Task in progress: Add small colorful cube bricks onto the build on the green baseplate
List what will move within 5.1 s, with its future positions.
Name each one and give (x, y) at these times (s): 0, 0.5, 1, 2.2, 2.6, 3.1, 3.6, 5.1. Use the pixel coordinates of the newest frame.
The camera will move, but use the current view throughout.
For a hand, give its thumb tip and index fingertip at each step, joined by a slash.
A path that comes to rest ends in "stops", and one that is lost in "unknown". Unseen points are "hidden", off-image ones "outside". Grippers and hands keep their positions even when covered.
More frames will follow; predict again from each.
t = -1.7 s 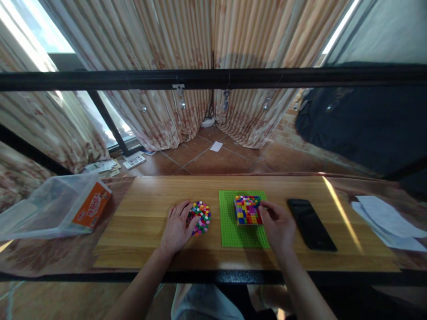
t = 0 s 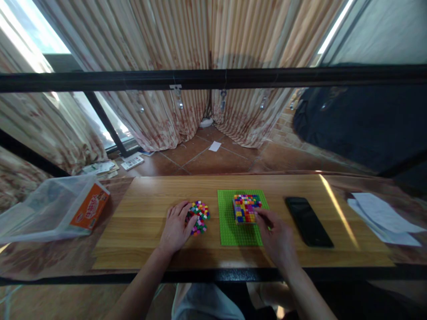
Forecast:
small red cube brick: hidden hidden hidden hidden hidden hidden (205, 217) (255, 203)
right hand: (257, 215)/(253, 212) (259, 207)/(257, 205) (258, 205)/(256, 203) (261, 208)/(262, 201) (242, 212)/(237, 208) (210, 220)/(206, 222) (208, 219)/(206, 221) (257, 205)/(255, 203)

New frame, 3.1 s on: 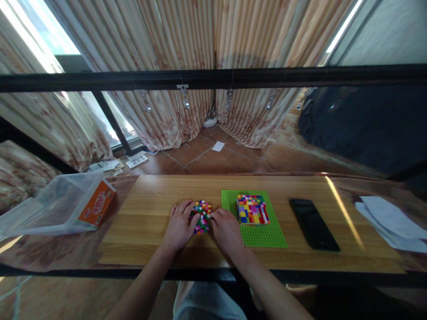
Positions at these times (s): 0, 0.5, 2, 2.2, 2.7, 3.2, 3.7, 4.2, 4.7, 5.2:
small red cube brick: hidden (209, 216) (259, 204) (259, 204) (259, 204) (260, 204) (261, 205) hidden hidden hidden
right hand: (213, 219)/(210, 221) (211, 219)/(209, 220) (261, 206)/(259, 204) (261, 205)/(259, 204) (260, 205)/(260, 203) (260, 205)/(260, 203) (260, 208)/(261, 203) (239, 211)/(234, 208) (212, 214)/(212, 215) (218, 215)/(212, 217)

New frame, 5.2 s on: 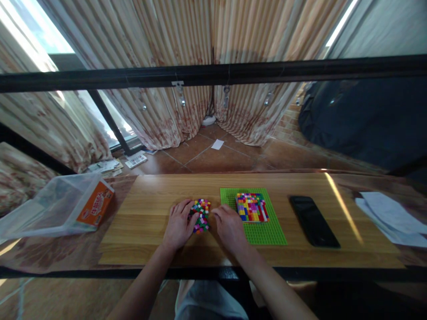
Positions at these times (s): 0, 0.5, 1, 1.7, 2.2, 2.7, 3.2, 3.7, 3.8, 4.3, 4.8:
small pink cube brick: (211, 212) (258, 212) (258, 204) (255, 203) stops
right hand: (217, 214)/(211, 216) (262, 216)/(256, 213) (260, 206)/(258, 205) (257, 201)/(260, 203) stops

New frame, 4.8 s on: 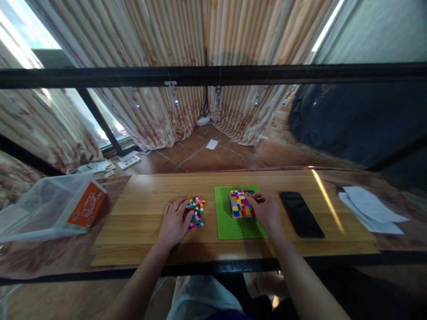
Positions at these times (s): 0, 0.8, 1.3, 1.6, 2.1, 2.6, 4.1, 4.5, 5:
small yellow cube brick: hidden hidden (174, 236) (174, 236) (175, 236) (239, 200) (247, 198) stops
left hand: (191, 212)/(191, 202) (192, 212)/(191, 202) (184, 203)/(187, 201) (173, 214)/(174, 209) (176, 236)/(179, 238) (237, 204)/(241, 205) (244, 203)/(247, 202) stops
right hand: (248, 196)/(251, 200) (269, 202)/(264, 205) (267, 204)/(264, 207) stops

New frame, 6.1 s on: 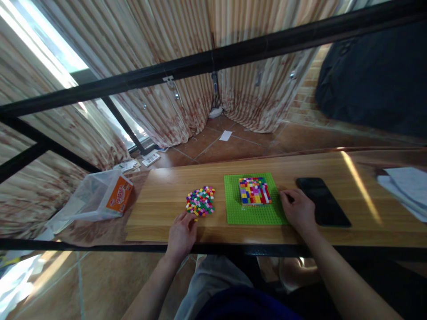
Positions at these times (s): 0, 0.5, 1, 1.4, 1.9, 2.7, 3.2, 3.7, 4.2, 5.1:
small yellow cube brick: (195, 220) (219, 204) (251, 184) (255, 182) (253, 182) (253, 184) hidden hidden hidden hidden
small colorful cube brick: hidden hidden hidden hidden hidden hidden hidden hidden (205, 213) (227, 198)
left hand: (194, 221)/(197, 220) (217, 206)/(220, 207) (250, 188)/(252, 187) (254, 186)/(253, 187) (252, 187)/(253, 188) (251, 191)/(255, 187) (245, 193)/(251, 187) (207, 214)/(211, 211) (205, 216)/(207, 212) (225, 199)/(229, 201)

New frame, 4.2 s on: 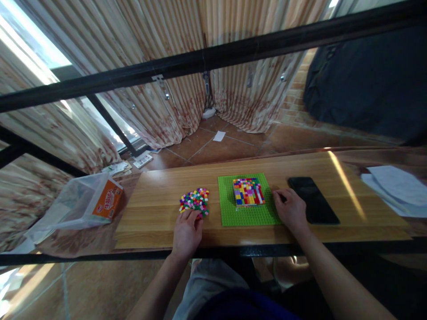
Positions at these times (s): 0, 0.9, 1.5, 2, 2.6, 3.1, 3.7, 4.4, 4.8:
small colorful cube brick: (199, 216) (221, 200) (245, 181) (246, 181) (248, 182) (248, 182) hidden hidden hidden
left hand: (199, 219)/(202, 215) (219, 201)/(224, 203) (241, 188)/(246, 184) (243, 187)/(247, 179) (243, 191)/(249, 180) (242, 193)/(249, 182) (197, 212)/(199, 203) (188, 219)/(189, 213) (188, 219)/(189, 216)

